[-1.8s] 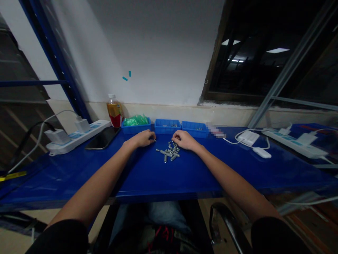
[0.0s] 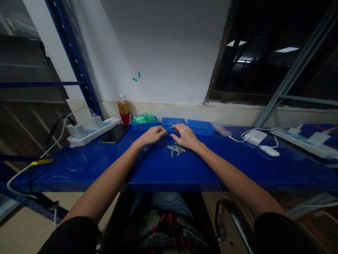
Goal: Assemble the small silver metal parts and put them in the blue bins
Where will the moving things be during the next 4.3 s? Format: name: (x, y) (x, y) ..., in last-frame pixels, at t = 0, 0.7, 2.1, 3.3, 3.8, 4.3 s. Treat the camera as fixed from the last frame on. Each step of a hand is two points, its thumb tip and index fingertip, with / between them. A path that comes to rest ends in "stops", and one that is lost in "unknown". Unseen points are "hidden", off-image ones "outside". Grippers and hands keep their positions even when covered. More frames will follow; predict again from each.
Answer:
left hand: (167, 131)/(165, 135) (170, 149)/(169, 147) (169, 143)/(172, 142) (170, 136)/(175, 134) (174, 133)/(173, 131) (174, 143)/(177, 141)
right hand: (171, 135)/(170, 130) (196, 121)/(196, 120) (183, 124)/(185, 123) (186, 126)/(186, 126) (175, 137)/(174, 134) (195, 121)/(196, 119)

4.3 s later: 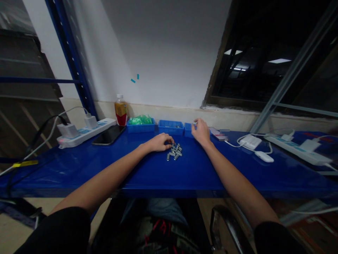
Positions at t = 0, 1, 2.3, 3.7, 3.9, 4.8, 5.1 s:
left hand: (171, 147)/(174, 145) (173, 143)/(177, 142) (168, 148)/(170, 149) (172, 138)/(169, 141) (172, 134)/(169, 140) (166, 139)/(167, 140) (170, 138)/(170, 140)
right hand: (193, 125)/(193, 123) (186, 125)/(187, 124) (194, 127)/(196, 125) (171, 141)/(170, 138) (171, 138)/(171, 137) (169, 142)/(171, 139) (173, 135)/(174, 137)

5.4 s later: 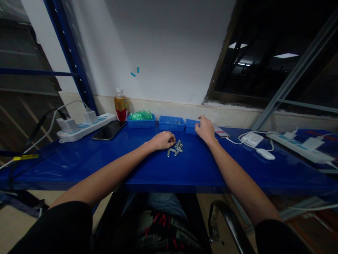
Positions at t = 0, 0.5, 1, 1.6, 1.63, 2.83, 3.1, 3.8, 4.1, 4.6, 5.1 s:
left hand: (174, 144)/(174, 143) (171, 131)/(171, 134) (176, 146)/(175, 144) (170, 141)/(172, 141) (169, 141)/(172, 141) (169, 137)/(171, 134) (172, 137)/(173, 134) (175, 137)/(172, 138) (173, 128)/(169, 134) (173, 144)/(172, 144) (165, 142)/(166, 142)
right hand: (197, 123)/(198, 118) (174, 134)/(173, 132) (197, 121)/(198, 118) (175, 136)/(175, 135) (175, 137)/(175, 136) (173, 139)/(172, 138) (172, 139)/(171, 135) (179, 130)/(179, 129) (173, 134)/(173, 132) (201, 122)/(205, 119) (171, 137)/(172, 134)

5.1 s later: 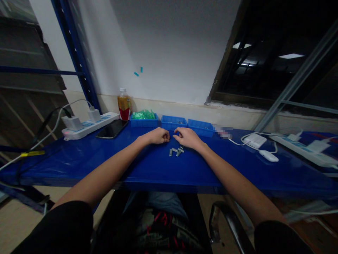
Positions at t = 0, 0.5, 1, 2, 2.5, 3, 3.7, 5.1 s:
silver metal sleeve: (174, 150) (174, 150) (174, 150) (174, 150) (175, 150) (168, 129) (212, 105) (196, 112)
small silver metal part: (168, 138) (174, 130) (199, 118) hidden hidden hidden hidden hidden
left hand: (168, 141)/(169, 141) (176, 129)/(173, 130) (176, 140)/(181, 138) (174, 129)/(174, 138) (178, 144)/(182, 144) (171, 131)/(171, 130) (179, 143)/(183, 141) (178, 132)/(177, 131)
right hand: (174, 136)/(174, 134) (175, 133)/(175, 131) (197, 119)/(199, 121) (176, 130)/(179, 134) (194, 124)/(196, 122) (173, 136)/(174, 132) (211, 110)/(210, 109) (195, 114)/(194, 111)

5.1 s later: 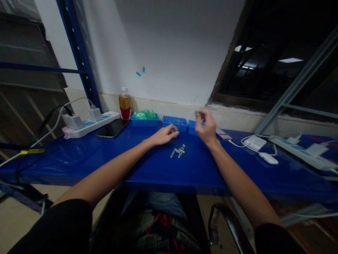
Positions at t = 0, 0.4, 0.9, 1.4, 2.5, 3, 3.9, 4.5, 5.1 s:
silver metal sleeve: hidden hidden hidden (168, 139) (169, 139) (168, 139) (172, 134) stops
small silver metal part: hidden hidden (183, 144) (205, 118) hidden hidden hidden hidden hidden
left hand: (178, 133)/(178, 132) (181, 147)/(182, 147) (166, 138)/(170, 139) (166, 137)/(170, 138) (172, 140)/(169, 140) (169, 139)/(167, 139) (174, 132)/(172, 135) (172, 132)/(176, 129) (174, 130)/(171, 135)
right hand: (196, 116)/(195, 113) (198, 128)/(198, 126) (185, 145)/(182, 146) (202, 117)/(201, 116) (177, 136)/(175, 136) (186, 132)/(187, 129) (174, 136)/(174, 130) (176, 131)/(178, 134) (175, 135)/(175, 134)

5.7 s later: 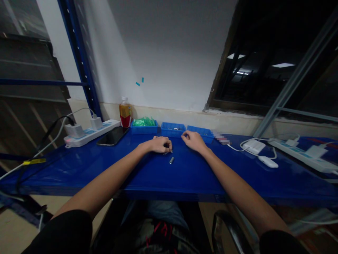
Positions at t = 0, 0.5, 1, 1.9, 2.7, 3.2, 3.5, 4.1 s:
silver metal sleeve: (168, 151) (168, 151) (168, 151) (168, 151) (166, 143) (172, 139) stops
silver metal sleeve: (166, 153) (168, 144) (170, 143) (191, 121) hidden hidden hidden hidden
left hand: (170, 150)/(170, 151) (165, 146)/(165, 144) (168, 141)/(167, 144) (172, 138)/(171, 141) (167, 145)/(167, 141) (173, 140)/(171, 138) stops
right hand: (182, 137)/(183, 137) (170, 149)/(170, 143) (171, 146)/(172, 143) (191, 124)/(189, 121) (172, 143)/(175, 141) (171, 143)/(173, 143) (173, 140)/(174, 141) (174, 138)/(174, 144)

